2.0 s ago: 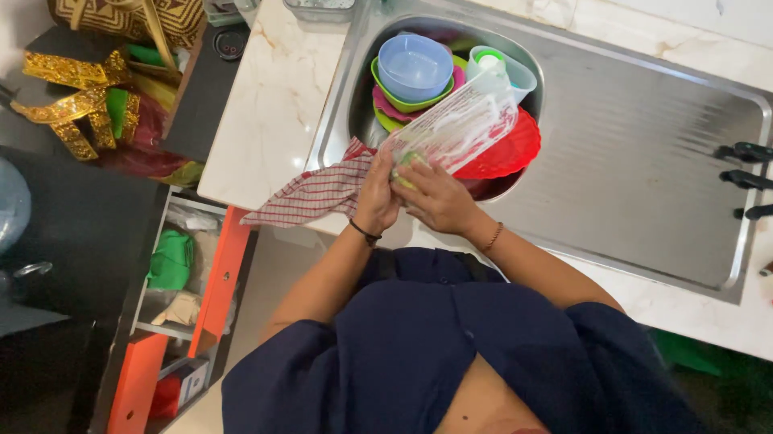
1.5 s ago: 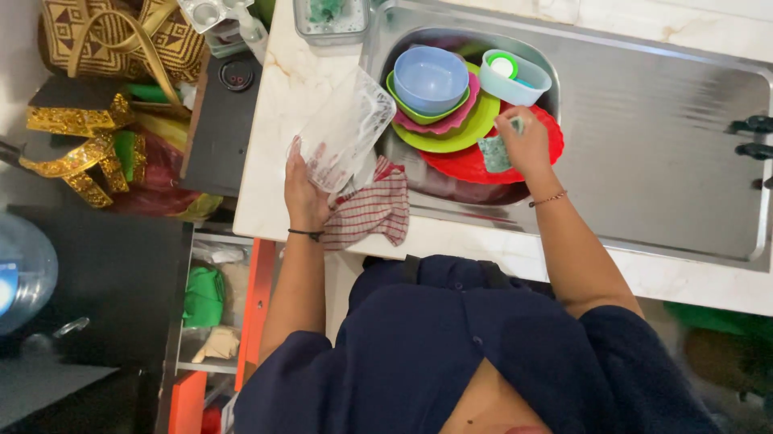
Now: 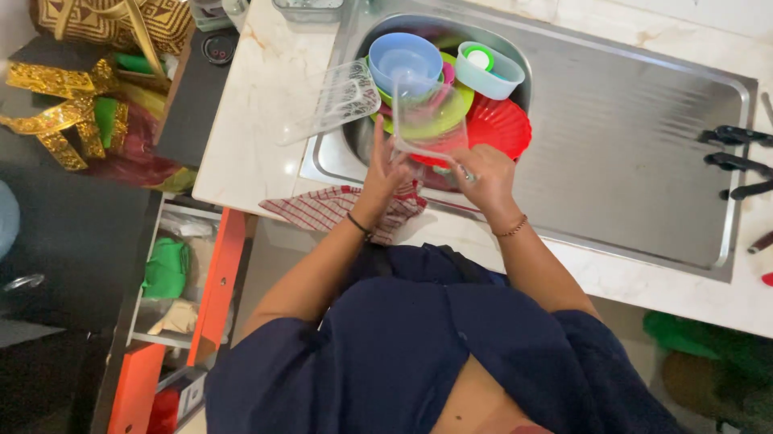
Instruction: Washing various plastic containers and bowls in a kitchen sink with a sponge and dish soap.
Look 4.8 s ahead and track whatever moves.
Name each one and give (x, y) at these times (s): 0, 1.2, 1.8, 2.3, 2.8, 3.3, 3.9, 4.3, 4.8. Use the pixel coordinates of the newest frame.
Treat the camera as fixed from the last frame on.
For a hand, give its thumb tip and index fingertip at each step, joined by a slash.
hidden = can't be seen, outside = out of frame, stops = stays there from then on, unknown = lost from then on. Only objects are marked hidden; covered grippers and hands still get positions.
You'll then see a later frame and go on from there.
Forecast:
green and yellow sponge: (460, 174) (436, 151) (436, 169) (434, 181) (445, 157) (446, 151) (448, 166) (462, 143) (451, 163)
square clear plastic container: (430, 118) (445, 143) (439, 135) (427, 133) (431, 139) (434, 151) (437, 153) (443, 157) (456, 148)
left hand: (410, 176)/(389, 123) (416, 149)/(427, 135) (408, 124)/(422, 116) (457, 190)/(405, 110) (422, 159)/(413, 116) (422, 172)/(412, 126) (423, 174)/(416, 129) (424, 174)/(420, 128) (442, 160)/(428, 129)
right hand: (452, 159)/(457, 157) (440, 171)/(434, 147) (434, 192)/(425, 173) (432, 187)/(432, 170) (449, 180)/(440, 156) (459, 163)/(446, 148) (460, 176)/(451, 167) (472, 152)/(461, 145) (450, 171)/(442, 155)

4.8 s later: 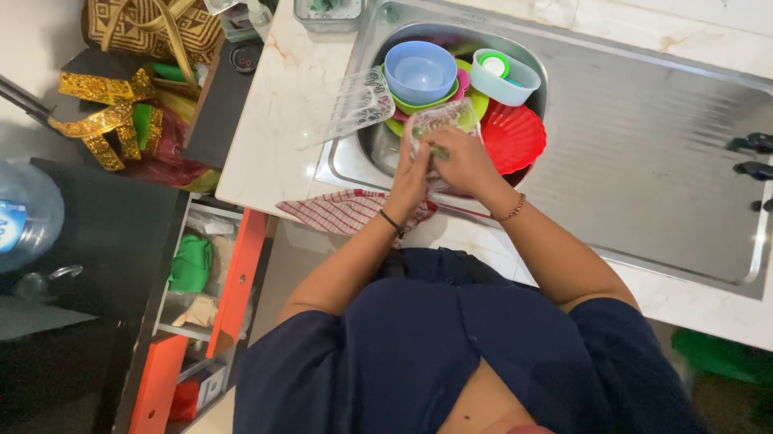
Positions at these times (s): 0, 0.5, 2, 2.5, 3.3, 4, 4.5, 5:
green and yellow sponge: (437, 149) (424, 177) (443, 135) (427, 135) (458, 130) (451, 141) (423, 141) (457, 115)
square clear plastic container: (443, 135) (434, 136) (434, 145) (432, 133) (423, 134) (412, 114) (419, 129) (439, 140)
left hand: (428, 147)/(416, 116) (409, 136)/(401, 108) (415, 131)/(423, 130) (405, 126)/(417, 128) (390, 124)/(401, 122) (374, 122)/(390, 109) (387, 130)/(400, 129) (416, 137)/(427, 139)
right hand: (436, 158)/(428, 141) (432, 188)/(428, 168) (439, 158)/(430, 140) (444, 152)/(427, 128) (454, 138)/(449, 116) (446, 151)/(438, 137) (428, 155)/(420, 131) (456, 140)/(451, 110)

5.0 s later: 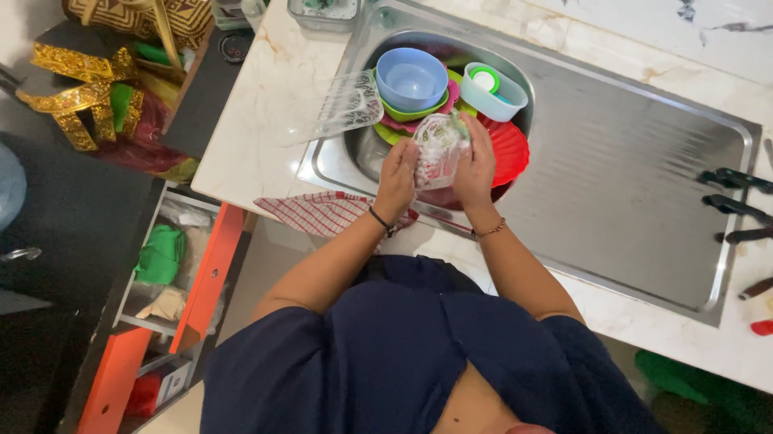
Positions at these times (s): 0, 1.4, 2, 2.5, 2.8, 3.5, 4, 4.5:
green and yellow sponge: (460, 128) (440, 80) (434, 85) (429, 90) (404, 150) (425, 87) (366, 129) (404, 192)
square clear plastic container: (438, 151) (276, 83) (259, 88) stops
small round clear plastic cup: hidden hidden hidden (400, 66) (375, 112) (353, 127) (365, 130) (402, 153)
small round clear plastic cup: hidden hidden hidden (414, 74) (390, 123) (420, 67) (404, 74) (404, 74)
left hand: (416, 146)/(427, 149) (290, 117)/(296, 107) (322, 133)/(317, 115) (346, 135)/(337, 101) (385, 122)/(375, 79) (332, 118)/(354, 101) (356, 119)/(373, 107) (398, 147)/(408, 127)
right hand: (456, 153)/(455, 123) (433, 80)/(441, 67) (409, 94)/(418, 90) (414, 81)/(430, 76) (393, 138)/(397, 137) (428, 73)/(431, 65) (371, 164)/(360, 143) (388, 231)/(388, 171)

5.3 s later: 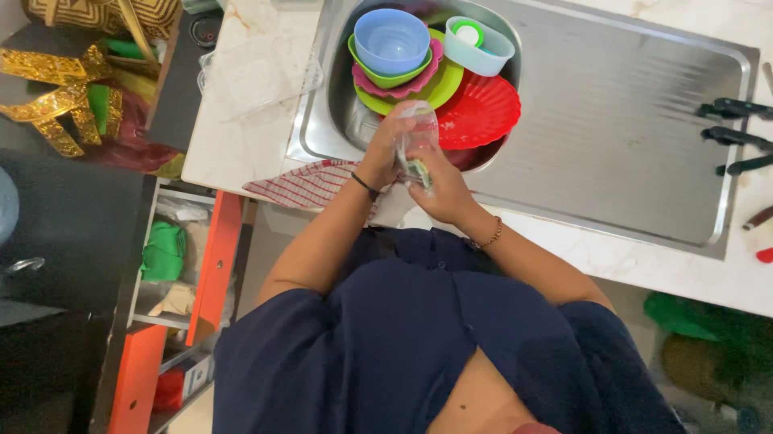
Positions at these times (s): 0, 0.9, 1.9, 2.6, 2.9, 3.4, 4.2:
green and yellow sponge: (418, 170) (397, 150) (369, 130) (388, 152) (420, 147) (437, 127) (401, 130)
small round clear plastic cup: (414, 135) (397, 131) (384, 126) (394, 136) (386, 133) (382, 119) (406, 123)
left hand: (408, 122)/(421, 104) (393, 112)/(411, 108) (372, 109)/(391, 106) (389, 128)/(404, 116) (381, 118)/(392, 110) (365, 105)/(382, 90) (392, 115)/(405, 103)
right hand: (414, 184)/(409, 160) (406, 183)/(389, 143) (366, 145)/(369, 109) (387, 153)/(392, 138) (438, 155)/(427, 143) (461, 138)/(444, 117) (400, 133)/(403, 125)

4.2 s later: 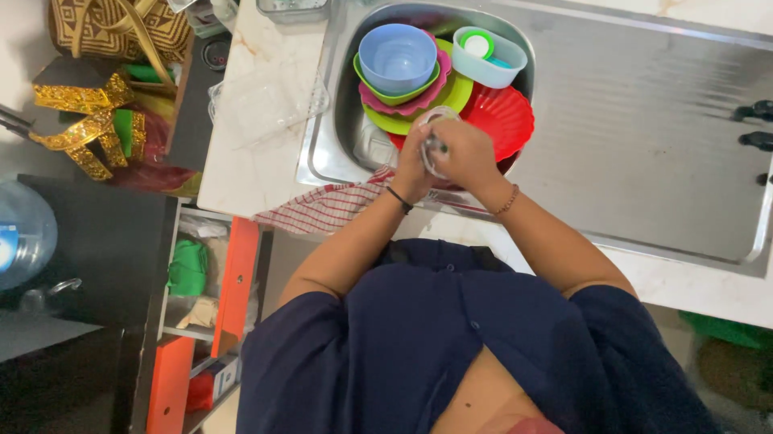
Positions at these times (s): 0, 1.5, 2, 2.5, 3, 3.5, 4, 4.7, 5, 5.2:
green and yellow sponge: (435, 145) (440, 125) (450, 145) (474, 94) (476, 111) (479, 115) (421, 141) (417, 129) (413, 110) (404, 115)
small round clear plastic cup: (438, 135) (442, 123) (436, 112) (450, 123) (445, 122) (436, 136) (425, 145) (329, 128) (254, 92) (243, 98)
left hand: (425, 129)/(437, 113) (435, 132)/(443, 125) (405, 113)/(414, 114) (420, 122)/(428, 119) (410, 115)/(421, 111) (425, 129)/(429, 102) (433, 151)/(424, 111) (327, 135)/(307, 96) (241, 99)/(222, 65) (238, 89)/(225, 63)
right hand: (434, 148)/(437, 139) (449, 116)/(459, 82) (448, 134)/(453, 103) (467, 94)/(456, 86) (480, 97)/(469, 91) (475, 111)/(476, 102) (429, 151)/(422, 136) (413, 124)/(414, 108) (403, 102)/(412, 97) (395, 108)/(405, 104)

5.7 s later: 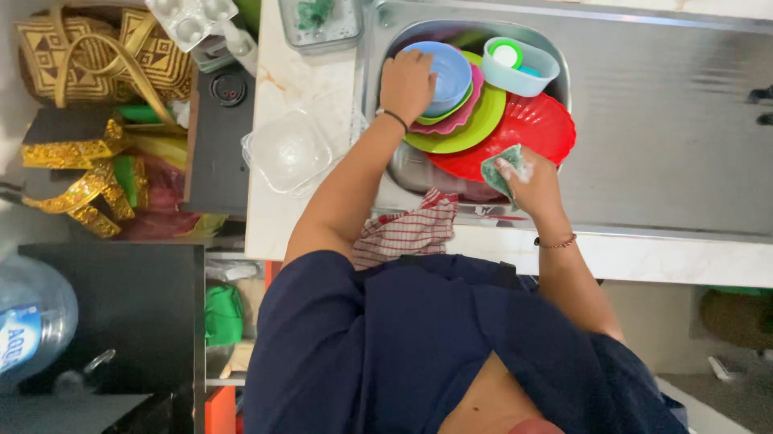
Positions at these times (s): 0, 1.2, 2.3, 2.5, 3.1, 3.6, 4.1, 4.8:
green and yellow sponge: (502, 171) (524, 182) (513, 186) (510, 183) (508, 195) (513, 199) (527, 213) (503, 195)
small round clear plastic cup: (437, 75) (469, 62) (496, 177) (493, 175) (503, 171) (515, 177) (538, 174) (497, 179)
left hand: (429, 76)/(426, 66) (443, 76)/(434, 78) (471, 164)/(504, 151) (470, 162)/(496, 152) (504, 178)/(500, 144) (524, 178)/(521, 147) (567, 200)/(538, 138) (499, 170)/(508, 152)
right hand: (500, 162)/(504, 161) (529, 176)/(535, 165) (527, 207)/(530, 191) (511, 247)/(501, 197) (501, 260)/(495, 197) (511, 235)/(506, 193) (520, 220)/(519, 192) (516, 221)/(498, 196)

